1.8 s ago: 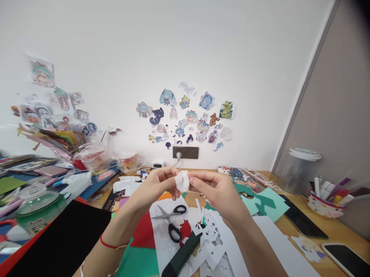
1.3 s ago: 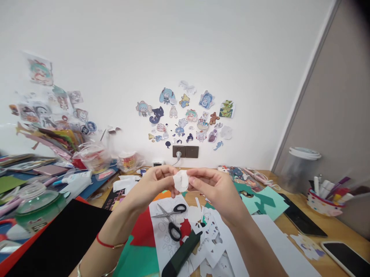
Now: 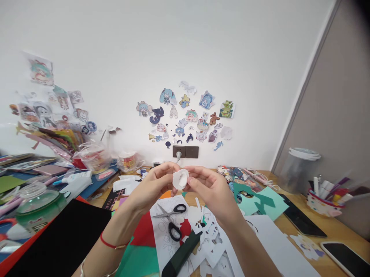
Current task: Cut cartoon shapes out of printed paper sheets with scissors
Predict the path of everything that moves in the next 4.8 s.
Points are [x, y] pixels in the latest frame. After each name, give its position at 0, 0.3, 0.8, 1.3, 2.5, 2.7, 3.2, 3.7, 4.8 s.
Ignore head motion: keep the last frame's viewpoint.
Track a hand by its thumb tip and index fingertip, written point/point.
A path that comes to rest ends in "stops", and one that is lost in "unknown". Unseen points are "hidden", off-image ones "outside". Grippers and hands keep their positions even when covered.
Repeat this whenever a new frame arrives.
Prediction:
left hand: [181, 174]/[180, 176] [182, 175]/[182, 175] [181, 178]/[182, 176] [184, 176]/[185, 184] [186, 179]/[185, 189] [182, 171]/[187, 179] [183, 174]/[181, 178] [183, 176]/[182, 181] [182, 173]/[182, 178]
right hand: [187, 177]/[183, 171] [187, 177]/[184, 170] [187, 178]/[183, 173] [187, 181]/[182, 168] [187, 184]/[188, 173] [188, 183]/[192, 171] [189, 178]/[187, 177] [189, 179]/[190, 184] [188, 179]/[189, 182]

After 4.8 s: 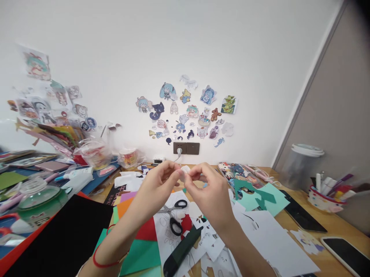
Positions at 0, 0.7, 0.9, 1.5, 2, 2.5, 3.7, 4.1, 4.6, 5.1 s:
white paper cutout: [185, 172] [186, 172] [187, 171] [186, 169] [188, 162] [188, 161] [186, 166] [189, 166] stops
left hand: [183, 169]/[183, 175] [187, 170]/[185, 179] [183, 167]/[186, 172] [185, 167]/[185, 166] [185, 170]/[184, 154] [186, 171]/[184, 154] [183, 163]/[182, 169] [186, 166]/[185, 171] [185, 166]/[186, 166] [187, 168]/[190, 167]
right hand: [190, 175]/[190, 178] [189, 174]/[186, 177] [190, 170]/[187, 171] [189, 170]/[189, 164] [192, 168]/[196, 158] [193, 166]/[197, 161] [194, 174]/[190, 174] [196, 173]/[207, 179] [198, 173]/[206, 178] [193, 173]/[203, 177]

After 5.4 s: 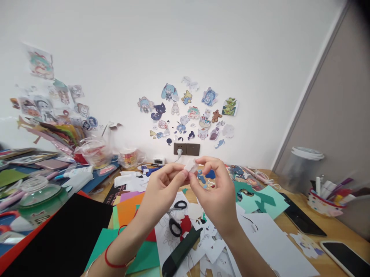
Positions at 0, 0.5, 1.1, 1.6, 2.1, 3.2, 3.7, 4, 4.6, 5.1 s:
white paper cutout: [191, 167] [185, 170] [185, 173] [185, 174] [184, 171] [189, 172] [189, 167] [188, 167] [188, 171] [188, 170]
left hand: [189, 170]/[190, 173] [184, 165]/[183, 169] [184, 165]/[183, 169] [183, 164]/[182, 168] [183, 165]/[180, 169] [188, 167]/[188, 168] [189, 167]/[189, 165] [184, 165]/[186, 168] stops
right hand: [195, 174]/[204, 177] [193, 178]/[197, 180] [193, 182]/[200, 185] [191, 182]/[196, 186] [194, 176]/[191, 175] [196, 169]/[206, 175] [195, 166]/[203, 166] [195, 166]/[198, 167] [194, 167]/[192, 167] [193, 167]/[191, 169]

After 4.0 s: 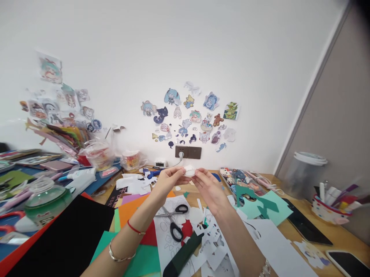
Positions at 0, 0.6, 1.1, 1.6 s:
right hand: [197, 170]/[200, 170] [196, 170]/[194, 171] stops

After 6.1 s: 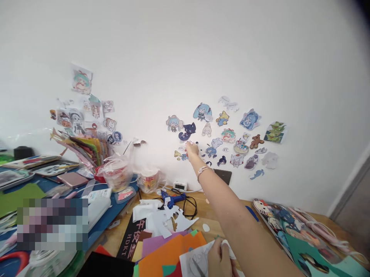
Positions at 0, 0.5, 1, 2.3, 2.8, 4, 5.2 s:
white paper cutout: [226, 245] [226, 245] [226, 246] outside outside outside outside
left hand: [230, 242]/[232, 241] [232, 242]/[232, 238] [233, 240]/[233, 238] outside outside outside outside

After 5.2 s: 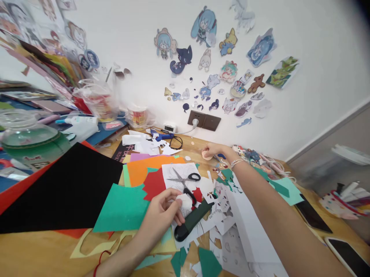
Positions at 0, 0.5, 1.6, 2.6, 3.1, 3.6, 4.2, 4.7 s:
white paper cutout: [184, 202] [178, 199] [203, 185] [206, 193] [215, 203] [253, 237] outside outside
peach round paper cutout: [206, 155] [209, 154] [174, 183] [182, 194] [216, 259] [214, 240] [217, 239] [218, 237]
left hand: [185, 196]/[183, 197] [177, 197]/[180, 195] [171, 176]/[172, 182] [178, 190]/[178, 193] [217, 245]/[217, 254] [214, 230]/[216, 234] [212, 229]/[213, 233] [212, 229]/[215, 228]
right hand: [202, 150]/[202, 150] [206, 150]/[205, 150] [190, 141]/[191, 139] [207, 183]/[209, 183] [206, 185]/[210, 184] [236, 189]/[239, 191] [227, 214]/[225, 215] [223, 222]/[221, 221]

